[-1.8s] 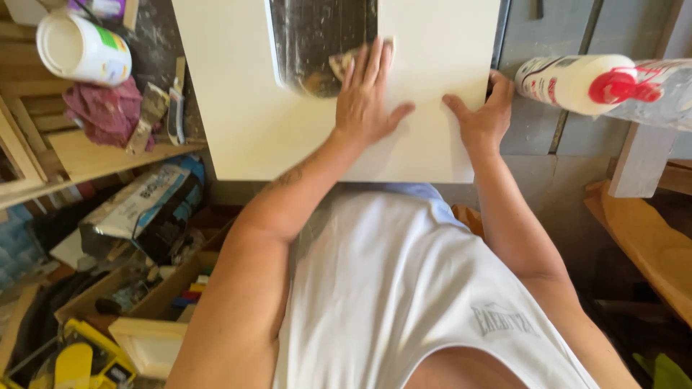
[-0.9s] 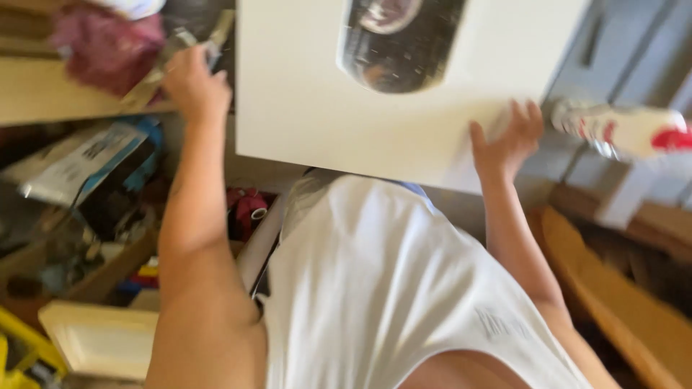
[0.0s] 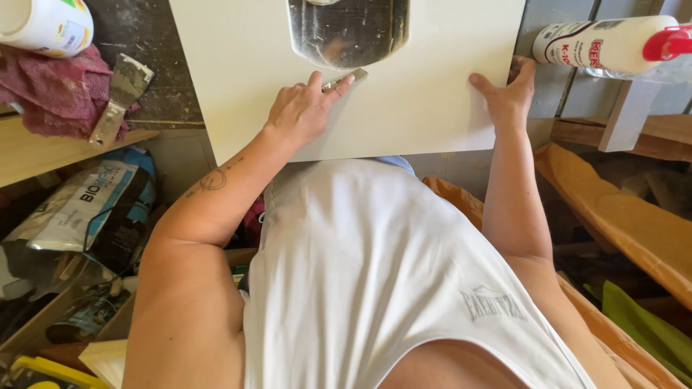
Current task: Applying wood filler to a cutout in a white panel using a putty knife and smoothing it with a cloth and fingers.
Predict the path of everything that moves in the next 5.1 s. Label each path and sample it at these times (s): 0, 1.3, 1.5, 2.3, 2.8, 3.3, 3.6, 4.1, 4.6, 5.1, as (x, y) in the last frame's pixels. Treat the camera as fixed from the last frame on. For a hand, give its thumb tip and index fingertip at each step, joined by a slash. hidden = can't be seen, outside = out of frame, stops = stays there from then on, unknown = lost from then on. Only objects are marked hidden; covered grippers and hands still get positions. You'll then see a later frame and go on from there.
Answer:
grey and black utility knife: (333, 83) (362, 74) (373, 66) (373, 71) (389, 59) (398, 59) (405, 55) (395, 65) (411, 68) (415, 65)
left hand: (316, 103)/(353, 80) (338, 95)/(374, 70) (346, 90)/(380, 64) (348, 92)/(381, 65) (367, 84)/(393, 53) (372, 90)/(397, 55) (377, 88)/(401, 47) (394, 87)/(401, 56) (398, 83)/(403, 49) (397, 84)/(402, 49)

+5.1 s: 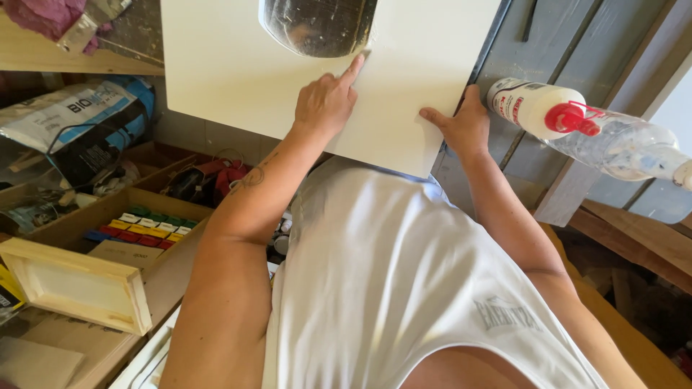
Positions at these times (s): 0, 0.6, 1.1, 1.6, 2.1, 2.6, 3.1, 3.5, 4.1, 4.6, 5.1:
grey and black utility knife: (348, 73) (351, 73) (354, 58) (357, 61) (364, 21) (368, 22) outside outside outside (357, 20) outside
white panel with cutout: (316, 73) (316, 76) (313, 74) (315, 71) (312, 69) (314, 62) (314, 58) (316, 53) (321, 55) (310, 65) (313, 62)
left hand: (345, 90)/(359, 60) (349, 91)/(360, 58) (353, 80)/(367, 43) (354, 79)/(367, 42) (361, 44)/(371, 1) (361, 42)/(373, 2) (366, 19)/outside outside outside (350, 39)/outside outside

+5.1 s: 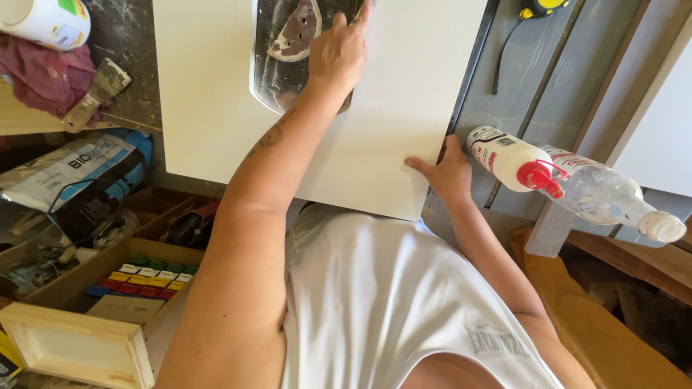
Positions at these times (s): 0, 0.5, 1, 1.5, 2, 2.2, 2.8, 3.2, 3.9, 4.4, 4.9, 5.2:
grey and black utility knife: (357, 19) (351, 64) (346, 105) (354, 64) (353, 73) (355, 49) (353, 57) (359, 39) (341, 109) (343, 101) (339, 101) (347, 78)

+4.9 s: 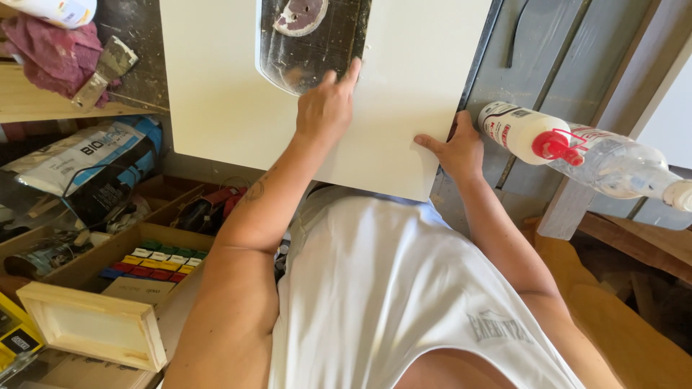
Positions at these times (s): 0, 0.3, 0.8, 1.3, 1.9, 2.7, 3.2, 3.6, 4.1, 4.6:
grey and black utility knife: (347, 76) (355, 51) (351, 59) (343, 94) (330, 102) (273, 141) (295, 120) (289, 121) (301, 115) (295, 119)
left hand: (344, 88)/(359, 58) (337, 68)/(362, 40) (333, 73)/(361, 51) (327, 99)/(356, 82) (318, 102)/(343, 96) (293, 133)/(305, 109) (313, 107)/(343, 96) (310, 112)/(340, 101) (319, 107)/(350, 94) (314, 111)/(346, 98)
right hand: (416, 138)/(451, 129) (416, 137)/(452, 129) (416, 137)/(452, 129) (417, 137)/(451, 129) (417, 135)/(451, 126) (302, 192)/(296, 175) (415, 120)/(472, 95) (414, 117)/(466, 98) stops

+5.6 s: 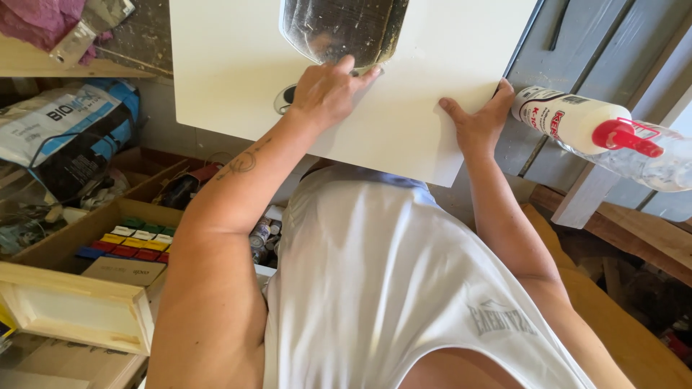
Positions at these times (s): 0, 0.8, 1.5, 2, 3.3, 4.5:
grey and black utility knife: (319, 90) (326, 86) (325, 107) (349, 97) (327, 126) (277, 69)
left hand: (344, 79)/(378, 67) (351, 76)/(384, 65) (352, 95)/(371, 77) (362, 89)/(391, 60) (348, 117)/(368, 99) (323, 73)/(341, 71)
right hand: (443, 98)/(499, 79) (444, 97)/(500, 78) (359, 151)/(357, 137) (445, 125)/(489, 109) (438, 131)/(483, 112) (444, 128)/(487, 112)

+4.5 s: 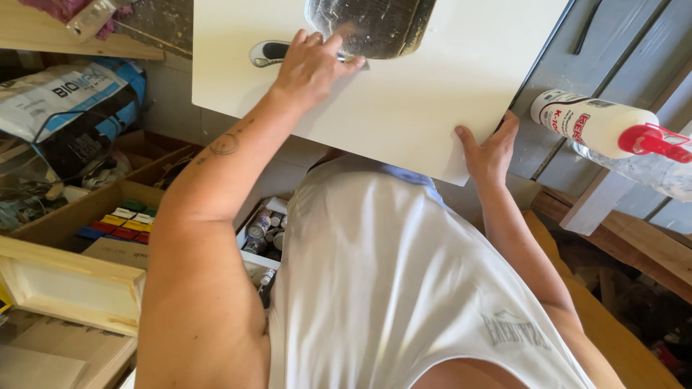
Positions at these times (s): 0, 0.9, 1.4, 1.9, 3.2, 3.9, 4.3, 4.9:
grey and black utility knife: (298, 56) (306, 56) (309, 60) (324, 65) (232, 52) (244, 5) (252, 11) (262, 16)
left hand: (345, 63)/(363, 62) (345, 62)/(372, 58) (352, 70)/(371, 59) (364, 66)/(389, 57) (272, 57)/(298, 50) (284, 32)/(314, 37) (293, 39)/(320, 49) (306, 45)/(330, 52)
right hand: (460, 128)/(503, 114) (460, 128)/(501, 113) (458, 129)/(501, 113) (457, 129)/(501, 112) (418, 107)/(465, 78) (449, 124)/(495, 122) stops

